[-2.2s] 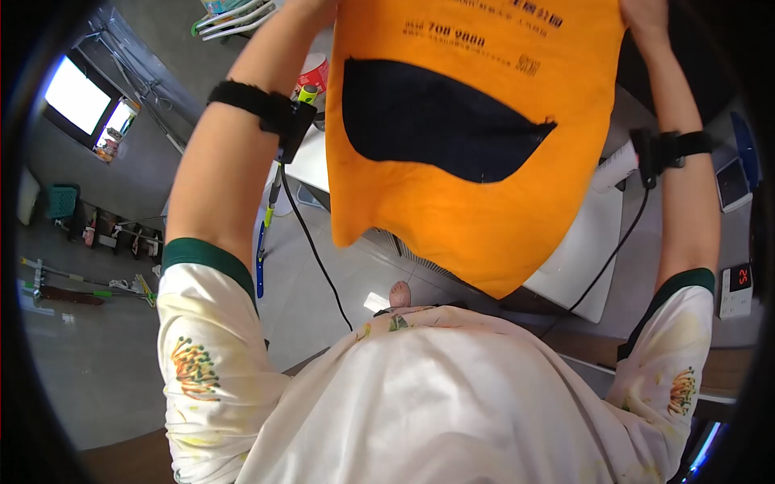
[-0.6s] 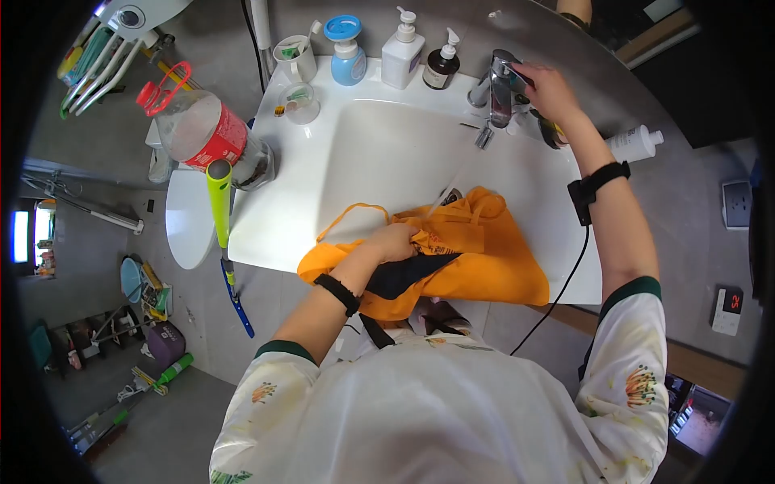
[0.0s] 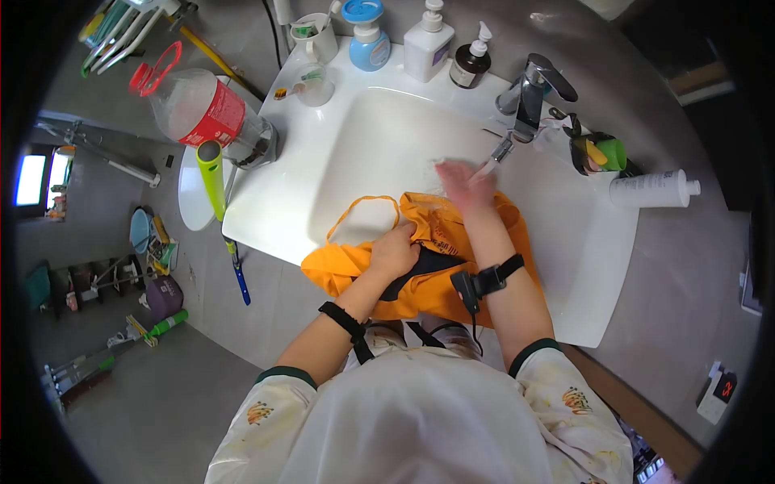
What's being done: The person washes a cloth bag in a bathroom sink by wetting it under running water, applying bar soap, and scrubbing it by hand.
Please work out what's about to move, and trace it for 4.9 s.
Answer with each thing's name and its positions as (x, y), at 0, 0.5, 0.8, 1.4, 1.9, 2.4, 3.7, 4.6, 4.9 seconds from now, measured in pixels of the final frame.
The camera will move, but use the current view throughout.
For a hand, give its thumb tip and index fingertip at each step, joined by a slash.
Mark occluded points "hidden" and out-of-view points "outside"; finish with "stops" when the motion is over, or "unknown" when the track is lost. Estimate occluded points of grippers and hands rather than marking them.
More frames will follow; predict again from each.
orange cloth bag with black pocket: (424, 260) (438, 277) (421, 302) (386, 303) (370, 306) (370, 312) (450, 250) (433, 249) (446, 260)
left hand: (418, 245)/(413, 231) (415, 284)/(409, 273) (369, 319)/(375, 310) (318, 341)/(330, 326) (301, 339)/(305, 314) (308, 344)/(313, 321) (431, 215)/(398, 177) (429, 160)/(409, 168) (446, 197)/(458, 198)
right hand: (479, 164)/(452, 157) (491, 157)/(469, 156) (476, 187)/(462, 192) (511, 154)/(487, 150) (463, 208)/(458, 200) (460, 206)/(460, 206) (524, 210)/(542, 193) (433, 216)/(433, 198) (462, 169)/(467, 177)

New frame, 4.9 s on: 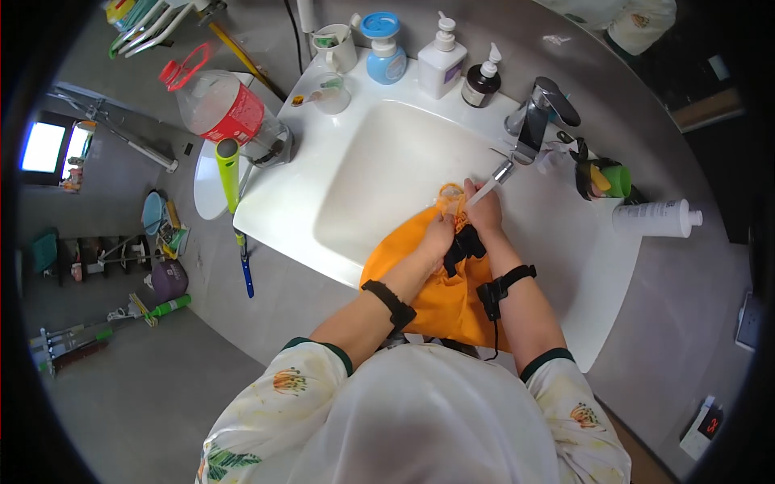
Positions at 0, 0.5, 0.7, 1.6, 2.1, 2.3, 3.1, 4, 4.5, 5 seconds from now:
orange cloth bag with black pocket: (442, 272) (435, 268) (436, 271) (454, 269) (446, 235) (446, 239) (451, 220) (445, 229) (430, 224) (452, 226)
left hand: (447, 212)/(459, 214) (431, 198)/(445, 205) (436, 200)/(444, 204) (433, 203)/(446, 204) (426, 210)/(441, 231) (433, 202)/(458, 214) (409, 199)/(361, 169) (418, 208)/(430, 215) (417, 202)/(440, 207) (406, 201)/(423, 217)
right hand: (465, 186)/(470, 194) (452, 194)/(454, 196) (436, 204)/(445, 210) (431, 211)/(442, 207) (460, 225)/(468, 222) (436, 227)/(445, 238) (493, 235)/(490, 212) (464, 190)/(477, 185) (411, 238)/(424, 229) (477, 200)/(502, 182)

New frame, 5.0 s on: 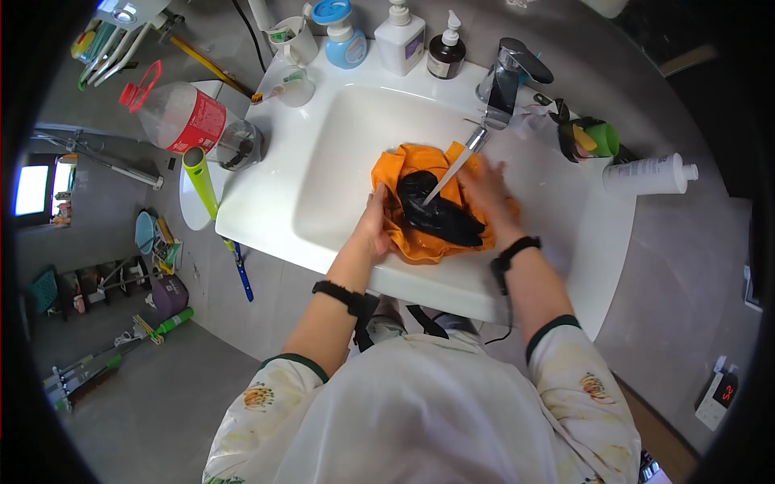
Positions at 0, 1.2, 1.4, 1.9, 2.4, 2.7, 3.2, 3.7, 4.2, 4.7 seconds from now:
orange cloth bag with black pocket: (434, 203) (470, 229) (461, 233) (460, 218) (456, 208) (444, 212) (421, 201) (421, 216) (428, 216) (445, 223)
left hand: (381, 183)/(402, 198) (405, 183)/(427, 190) (420, 186)/(435, 190) (389, 178)/(410, 184) (390, 191)/(395, 207) (405, 185)/(434, 191) (384, 194)/(376, 189) (413, 199)/(425, 197) (388, 178)/(406, 188) (405, 198)/(422, 197)
right hand: (457, 173)/(481, 153) (406, 215)/(412, 213) (446, 180)/(449, 190) (398, 219)/(405, 216) (462, 177)/(483, 164) (403, 195)/(419, 194) (461, 194)/(487, 166) (416, 203)/(427, 196) (442, 194)/(460, 181) (467, 180)/(476, 184)

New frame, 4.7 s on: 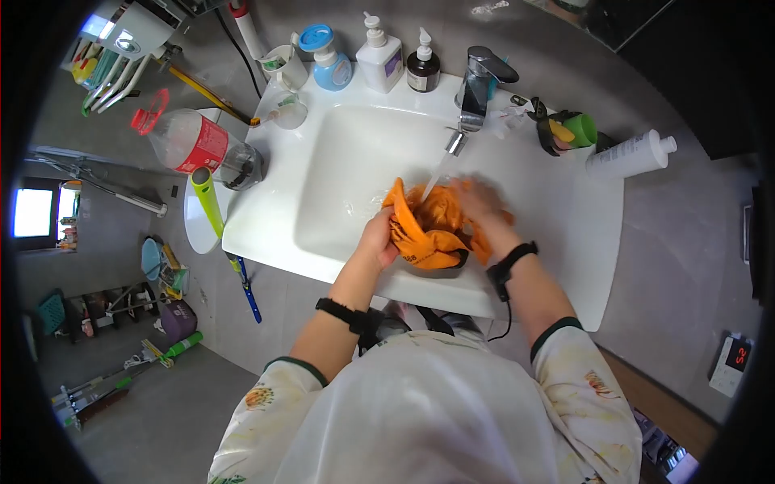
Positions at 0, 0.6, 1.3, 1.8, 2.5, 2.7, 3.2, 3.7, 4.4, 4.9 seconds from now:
orange cloth bag with black pocket: (436, 225) (447, 220) (430, 211) (441, 236) (446, 222) (446, 221) (447, 221) (445, 224) (440, 228) (425, 238)
left hand: (396, 204)/(411, 202) (390, 201)/(386, 196) (379, 171)/(384, 138) (378, 198)/(371, 192) (395, 236)/(394, 221) (392, 239)/(389, 227) (392, 243)/(391, 231) (379, 210)/(394, 195) (390, 201)/(417, 189) (371, 201)/(407, 191)
right hand: (453, 183)/(463, 187) (481, 111)/(496, 77) (489, 185)/(477, 167) (516, 183)/(504, 175) (566, 160)/(573, 147) (567, 151)/(576, 147) (558, 152)/(571, 154) (532, 200)/(531, 198) (383, 216)/(388, 191) (393, 193)/(395, 174)

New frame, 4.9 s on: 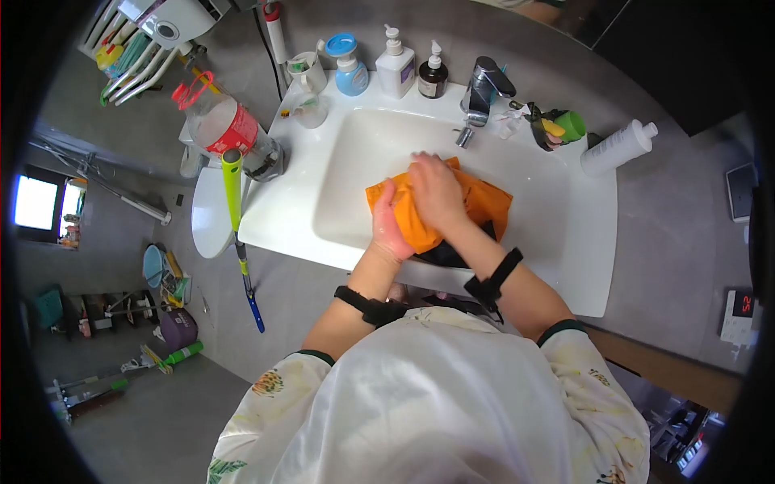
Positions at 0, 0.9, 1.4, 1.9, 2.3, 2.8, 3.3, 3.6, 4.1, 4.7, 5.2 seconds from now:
orange cloth bag with black pocket: (442, 215) (433, 224) (422, 222) (438, 208) (448, 212) (393, 216) (364, 203) (381, 195) (400, 192) (409, 203) (405, 217)
small white soap bar: hidden (433, 182) (428, 187) (421, 192) (416, 196) (319, 216) (299, 217) (330, 208) (371, 198) hidden hidden
left hand: (394, 182)/(425, 174) (398, 226)/(421, 228) (392, 244)/(408, 241) (406, 192)/(428, 189) (419, 189)/(435, 183) (302, 195)/(310, 177) (284, 192)/(299, 175) (318, 181)/(323, 165) (355, 171)/(365, 158) (411, 172)/(443, 168) (402, 176)/(436, 171)
right hand: (413, 176)/(414, 159) (449, 172)/(449, 169) (432, 176)/(431, 173) (421, 183)/(422, 173) (417, 197)/(425, 173) (457, 177)/(472, 173) (408, 205)/(436, 192) (421, 211)/(441, 195) (436, 156)/(436, 158) (440, 155)/(443, 148) (415, 173)/(413, 155)

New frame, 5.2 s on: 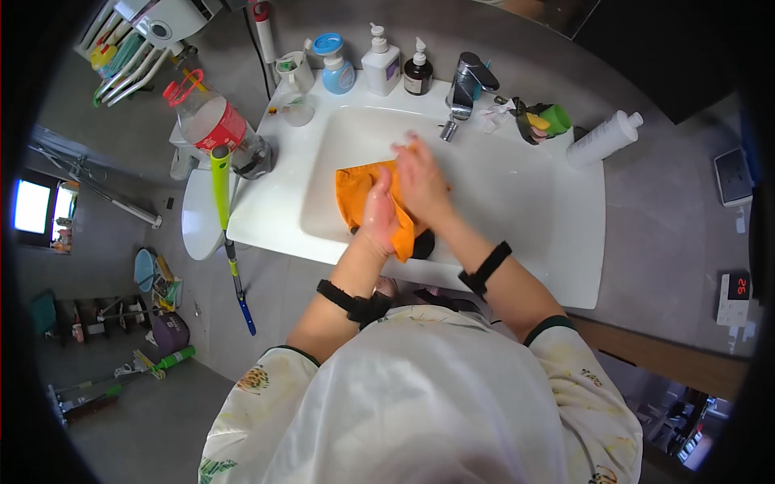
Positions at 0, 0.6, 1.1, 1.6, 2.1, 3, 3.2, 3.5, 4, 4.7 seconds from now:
orange cloth bag with black pocket: (390, 208) (386, 212) (388, 178) (387, 205) (374, 208) (381, 198) (386, 192) (390, 191) (380, 195) (384, 195)
small white soap bar: hidden hidden (453, 199) (421, 200) (393, 201) (401, 176) hidden hidden hidden hidden
left hand: (386, 167)/(419, 162) (378, 170)/(411, 163) (343, 124)/(389, 118) (388, 176)/(403, 163) (387, 191)/(391, 175) (366, 162)/(392, 156) (364, 167)/(390, 156) (385, 173)/(395, 157) (406, 186)/(398, 162) (378, 185)/(378, 161)
right hand: (399, 165)/(396, 148) (396, 163)/(394, 149) (443, 151)/(419, 168) (401, 166)/(399, 154) (394, 160)/(393, 149) (389, 165)/(399, 167) (392, 151)/(398, 160) (394, 139)/(401, 154) (389, 151)/(393, 146) (422, 143)/(417, 144)

